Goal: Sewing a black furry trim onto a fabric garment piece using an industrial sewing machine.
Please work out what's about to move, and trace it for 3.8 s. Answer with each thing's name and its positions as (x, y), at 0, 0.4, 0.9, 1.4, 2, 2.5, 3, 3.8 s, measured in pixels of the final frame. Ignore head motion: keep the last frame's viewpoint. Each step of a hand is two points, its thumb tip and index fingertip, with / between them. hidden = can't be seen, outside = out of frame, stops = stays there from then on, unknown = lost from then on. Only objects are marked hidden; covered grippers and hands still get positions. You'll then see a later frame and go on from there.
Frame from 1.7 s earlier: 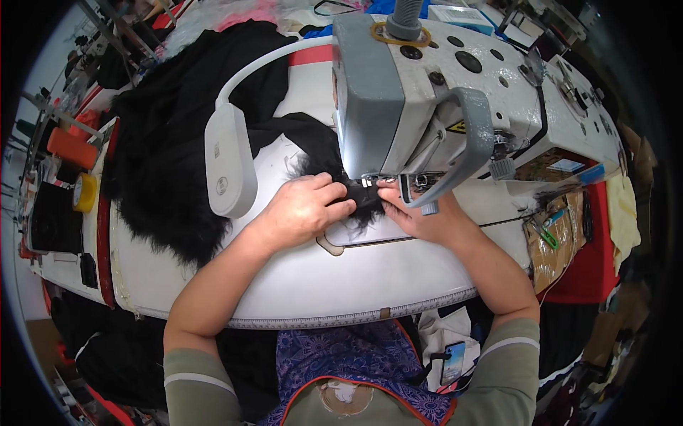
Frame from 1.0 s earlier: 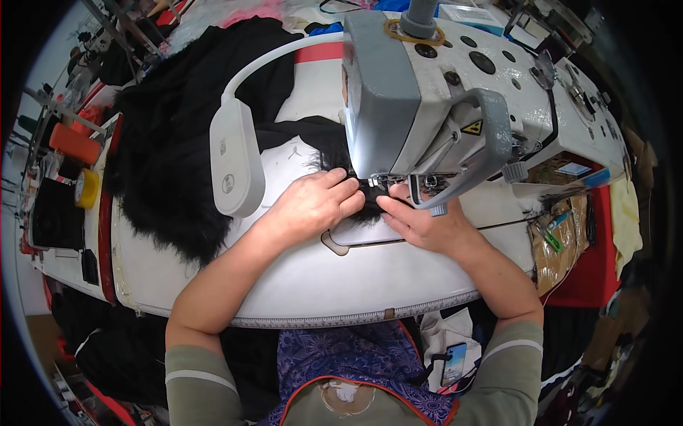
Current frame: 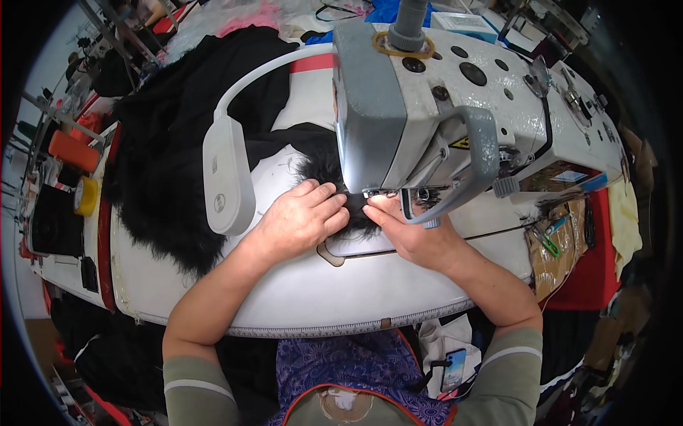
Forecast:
left hand: (333, 223)/(338, 212) (330, 226)/(337, 215) (332, 220)/(344, 204) (331, 216)/(347, 200) (331, 214)/(348, 200) (341, 226)/(352, 213) (340, 230)/(347, 222) (334, 199)/(337, 193)
right hand: (389, 223)/(373, 210) (389, 224)/(378, 212) (393, 210)/(389, 203) (397, 208)/(390, 200) (397, 203)/(392, 201) (391, 224)/(384, 214) (404, 222)/(398, 209) (384, 232)/(375, 220)

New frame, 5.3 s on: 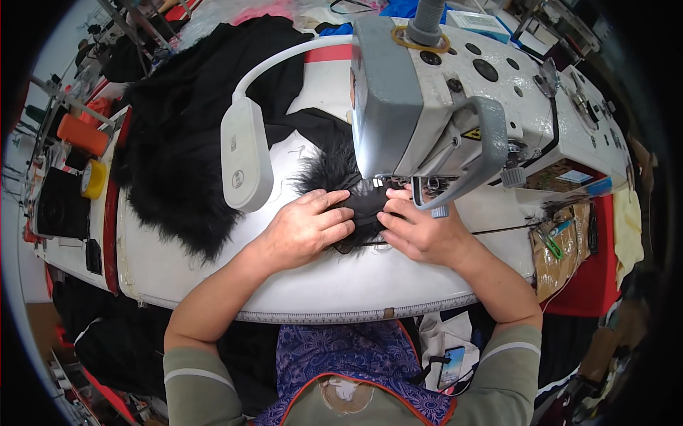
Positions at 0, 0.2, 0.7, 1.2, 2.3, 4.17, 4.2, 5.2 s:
left hand: (336, 236)/(349, 225) (337, 239)/(355, 224) (340, 238)/(350, 227) (339, 236)/(351, 221) (344, 226)/(350, 208) (350, 225)/(359, 200) stops
right hand: (390, 236)/(384, 220) (387, 243)/(382, 225) (390, 244)/(386, 228) (391, 241)/(387, 224) (393, 229)/(392, 208) (398, 217)/(397, 199) stops

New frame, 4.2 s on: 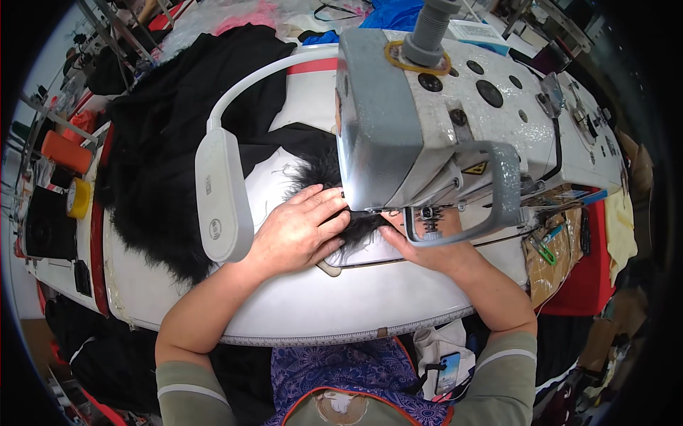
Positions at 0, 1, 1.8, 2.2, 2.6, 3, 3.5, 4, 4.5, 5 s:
black garment with furry trim: (315, 149) (312, 148) (314, 148) (315, 147) (318, 153) (315, 153) (327, 141) (295, 142) (301, 161) (307, 157)
left hand: (337, 244)/(346, 218) (338, 249)/(348, 214) (339, 244)/(347, 211) (334, 234)/(345, 207) (334, 231)/(339, 221) (337, 234)/(346, 216) (296, 107)/(312, 87) (323, 223)/(330, 204) (327, 247)/(336, 240) (330, 245)/(333, 234)
right hand: (387, 234)/(385, 215) (388, 234)/(385, 215) (389, 229)/(387, 212) (398, 224)/(397, 208) (386, 238)/(379, 226) (392, 239)/(383, 221) (382, 238)/(372, 225) (374, 251)/(358, 234) (388, 244)/(374, 228) (397, 240)/(402, 229)

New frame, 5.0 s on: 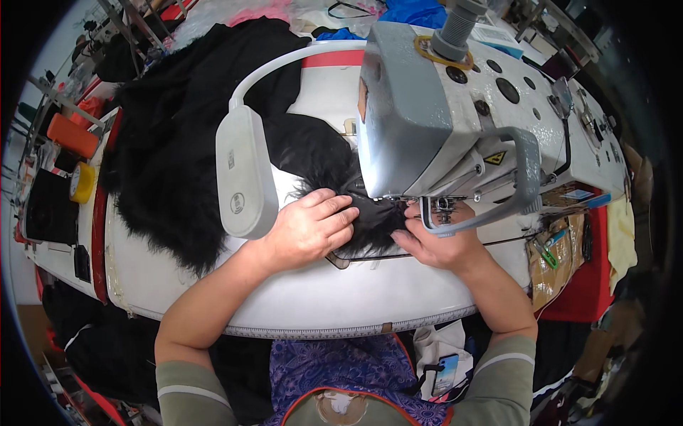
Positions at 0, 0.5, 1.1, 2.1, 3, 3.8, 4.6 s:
left hand: (338, 237)/(341, 227) (345, 243)/(357, 229) (350, 248)/(362, 231) (348, 252)/(361, 225) (349, 250)/(362, 217) (351, 243)/(360, 204) (351, 237)/(361, 203)
right hand: (405, 236)/(410, 225) (396, 241)/(401, 231) (402, 251)/(400, 235) (399, 247)/(389, 220) (400, 239)/(397, 213) (402, 233)/(406, 208) (406, 224)/(407, 205)

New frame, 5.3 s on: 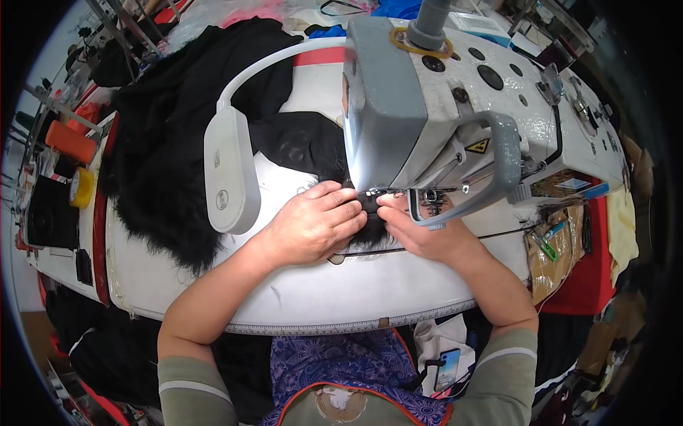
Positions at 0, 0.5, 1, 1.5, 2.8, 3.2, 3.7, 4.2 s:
left hand: (348, 231)/(359, 215) (345, 232)/(353, 223) (334, 232)/(342, 219) (333, 232)/(346, 216) (342, 224)/(353, 197) (337, 212)/(346, 193) (335, 218)/(339, 205) (333, 219)/(339, 207)
right hand: (392, 225)/(385, 213) (396, 220)/(386, 210) (396, 222)/(386, 210) (396, 219)/(387, 207) (404, 207)/(398, 196) (405, 209)/(406, 201) (401, 219)/(394, 207) (396, 221)/(387, 209)

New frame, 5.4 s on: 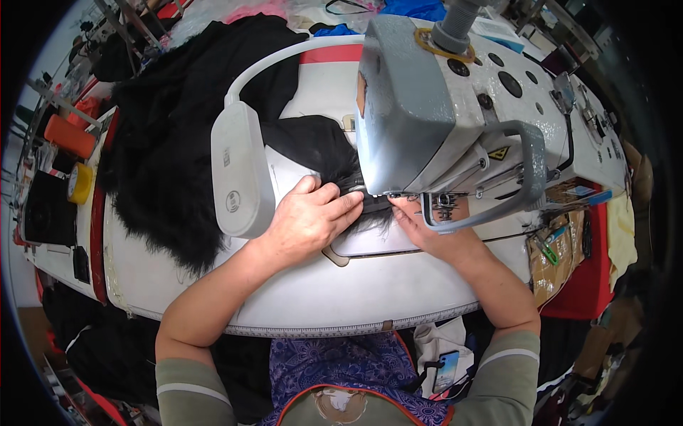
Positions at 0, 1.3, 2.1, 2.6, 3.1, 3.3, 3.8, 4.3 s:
left hand: (340, 225)/(355, 204) (350, 229)/(359, 200) (340, 215)/(346, 204) (339, 224)/(344, 216) (343, 231)/(345, 215) (344, 235)/(352, 216) (349, 237)/(357, 212) (344, 224)/(353, 202)
right hand: (403, 217)/(398, 203) (404, 208)/(402, 201) (401, 216)/(393, 208) (401, 223)/(392, 214) (399, 225)/(392, 213) (398, 225)/(389, 215) (399, 223)/(393, 211) (399, 216)/(393, 205)

